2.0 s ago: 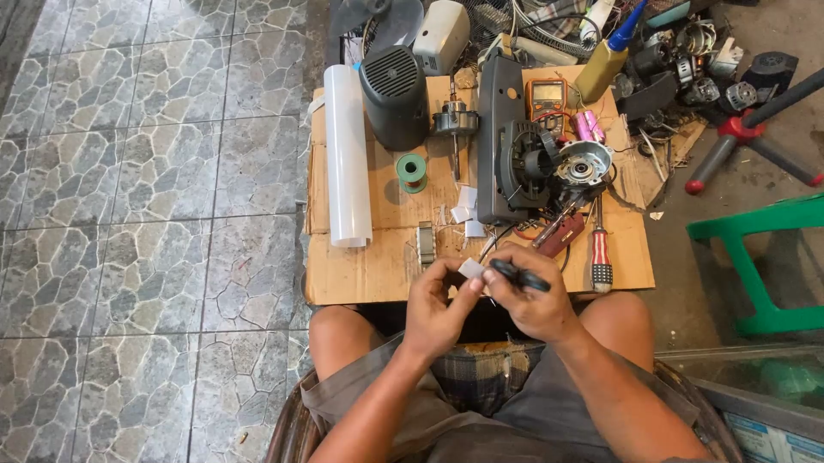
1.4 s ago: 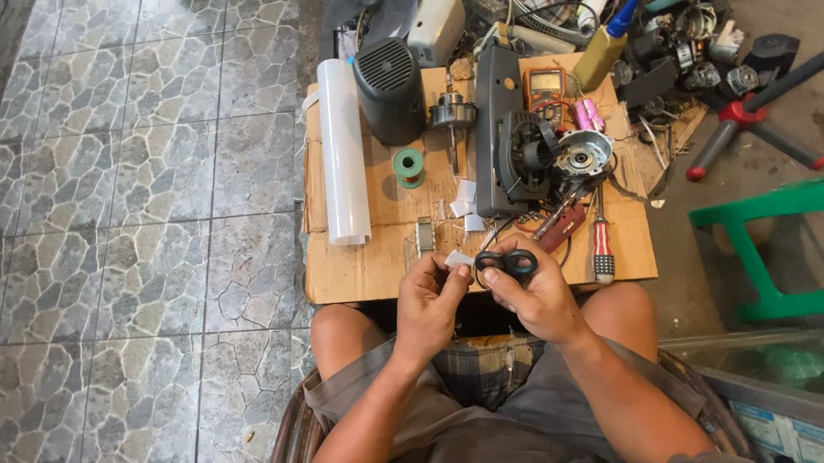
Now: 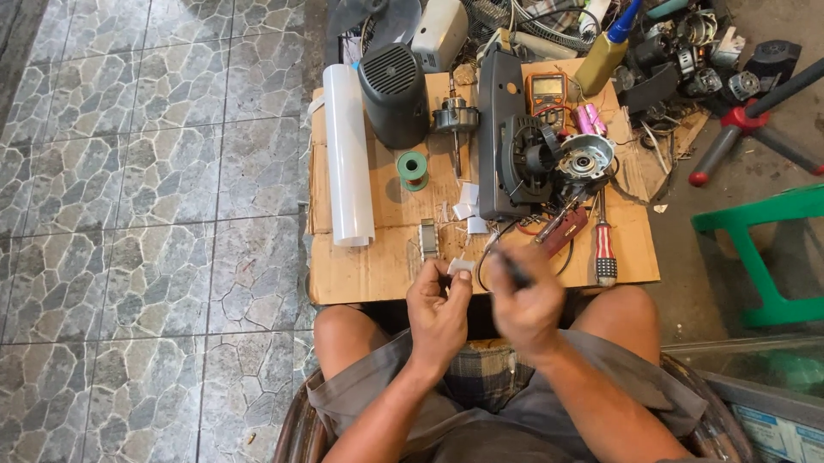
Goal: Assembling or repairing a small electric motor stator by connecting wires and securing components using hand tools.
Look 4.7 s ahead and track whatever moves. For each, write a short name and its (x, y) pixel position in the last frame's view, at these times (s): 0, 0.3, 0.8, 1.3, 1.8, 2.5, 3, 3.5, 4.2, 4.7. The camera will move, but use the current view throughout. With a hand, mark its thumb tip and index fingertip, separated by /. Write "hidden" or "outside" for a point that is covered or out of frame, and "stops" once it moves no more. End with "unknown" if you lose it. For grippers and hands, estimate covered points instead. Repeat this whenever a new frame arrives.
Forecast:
black-handled scissors: (511, 270) (516, 255) (511, 260) (509, 271) (506, 270) (533, 227) (533, 238) stops
small white insulation paper piece: (461, 268) (470, 268) (480, 268) (475, 270) (474, 272) (458, 266) (449, 262) (474, 273) (488, 296) (480, 299)
left hand: (460, 272)/(464, 280) (475, 271)/(481, 278) (484, 274)/(484, 263) (470, 270)/(474, 273) (473, 272)/(475, 275) (419, 252)/(423, 252) (439, 264)/(435, 267) (461, 276)/(460, 283) (488, 303)/(486, 300) (476, 308)/(477, 302)
right hand: (498, 257)/(495, 247) (486, 270)/(504, 235) (485, 270)/(499, 238) (486, 278)/(479, 260) (486, 277)/(478, 264) (530, 234)/(528, 216) (510, 249)/(508, 236) (477, 288)/(472, 285) (494, 305)/(497, 305) (486, 304)/(496, 309)

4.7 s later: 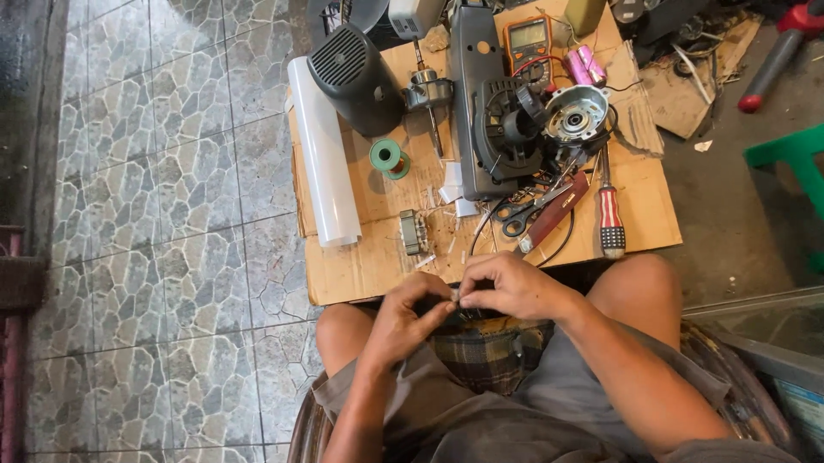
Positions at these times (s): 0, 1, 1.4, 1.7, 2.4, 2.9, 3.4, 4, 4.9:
small white insulation paper piece: (455, 296) (435, 231) (419, 216) (416, 216) hidden hidden hidden hidden hidden
small metal motor stator: (412, 233) (399, 225) (396, 217) stops
left hand: (451, 305)/(452, 299) (410, 261)/(396, 200) (399, 239)/(394, 188) (397, 238)/(395, 188) (401, 241)/(395, 190) stops
right hand: (462, 300)/(472, 305) (435, 238)/(432, 230) (429, 222)/(423, 218) (426, 219)/(419, 215) (432, 223)/(426, 225) (432, 220)/(421, 217) (435, 221)/(427, 219) (421, 215)/(416, 211) (433, 225)/(415, 221)

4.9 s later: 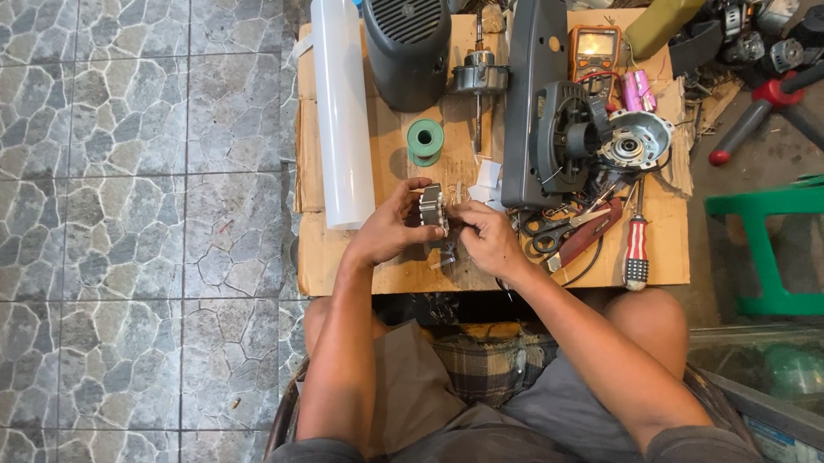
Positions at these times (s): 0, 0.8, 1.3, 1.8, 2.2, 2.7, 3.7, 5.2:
small metal motor stator: (433, 211) (446, 213) (455, 216) (449, 217) stops
left hand: (440, 242)/(428, 186) (420, 226)/(439, 182) (420, 217)/(437, 187) stops
right hand: (466, 227)/(446, 220) (448, 234)/(454, 228) (475, 229)/(477, 224) (456, 234)/(457, 229) (458, 233)/(459, 228) (453, 233)/(452, 223) stops

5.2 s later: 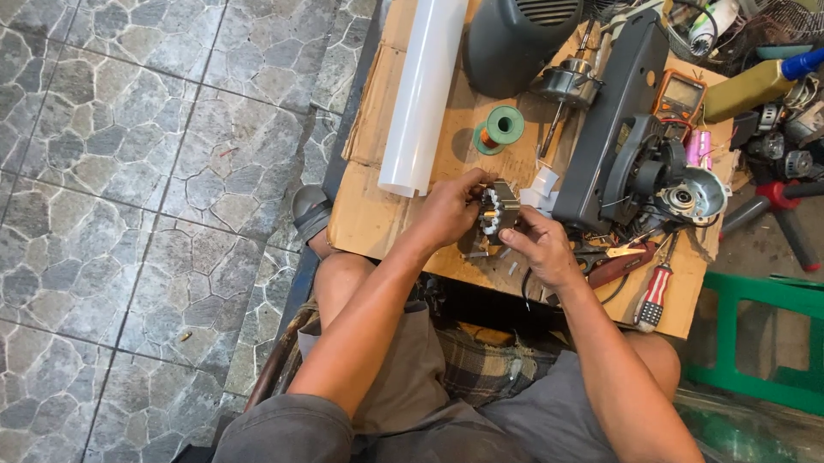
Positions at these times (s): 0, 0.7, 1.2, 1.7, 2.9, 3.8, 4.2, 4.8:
dark red utility knife: (619, 264) (619, 264) (619, 264) (619, 264) (619, 264) (619, 264) (619, 264) (608, 287)
left hand: (479, 204)/(494, 184) (474, 211)/(500, 180) (497, 215)/(491, 182) (524, 208)/(488, 189) (514, 202)/(475, 201) (512, 196)/(473, 207) stops
right hand: (497, 232)/(498, 215) (497, 229)/(497, 216) (506, 234)/(514, 216) (534, 234)/(539, 213) (636, 243)/(642, 246) (625, 248)/(638, 252) (645, 242)/(640, 259) (649, 242)/(638, 251)

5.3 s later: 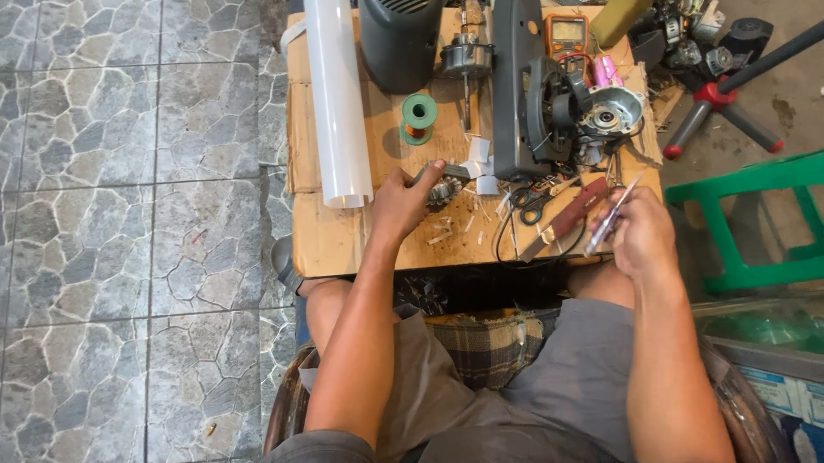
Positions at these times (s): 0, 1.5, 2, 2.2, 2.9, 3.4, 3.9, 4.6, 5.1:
clear-handled tester screwdriver: (610, 219) (556, 218) (504, 212) (495, 204) (494, 198) (492, 196) stops
right hand: (617, 204)/(609, 194) (562, 198)/(538, 185) (463, 218)/(464, 202) (454, 208)/(457, 198) (452, 199)/(458, 194) (453, 198)/(458, 194) (453, 199)/(457, 195) (456, 199)/(459, 195) (461, 202)/(460, 198)

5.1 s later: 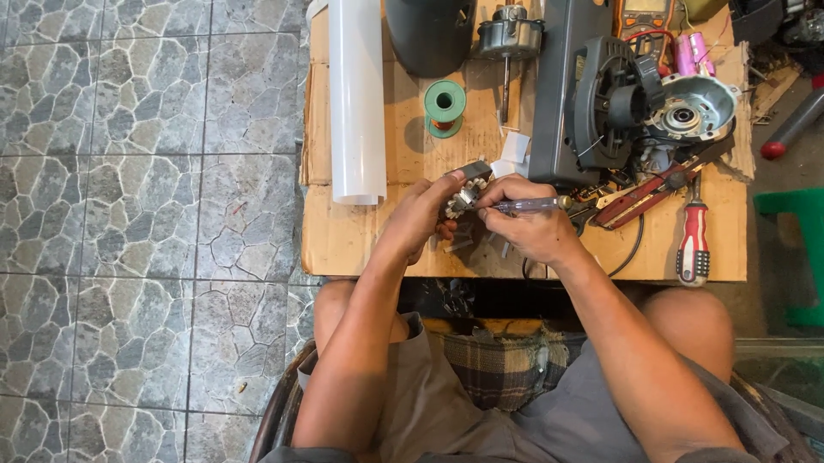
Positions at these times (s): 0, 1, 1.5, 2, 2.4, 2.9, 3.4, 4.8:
clear-handled tester screwdriver: (525, 205) (528, 206) (527, 207) (525, 208) (522, 214) (513, 221) (507, 221) (523, 223)

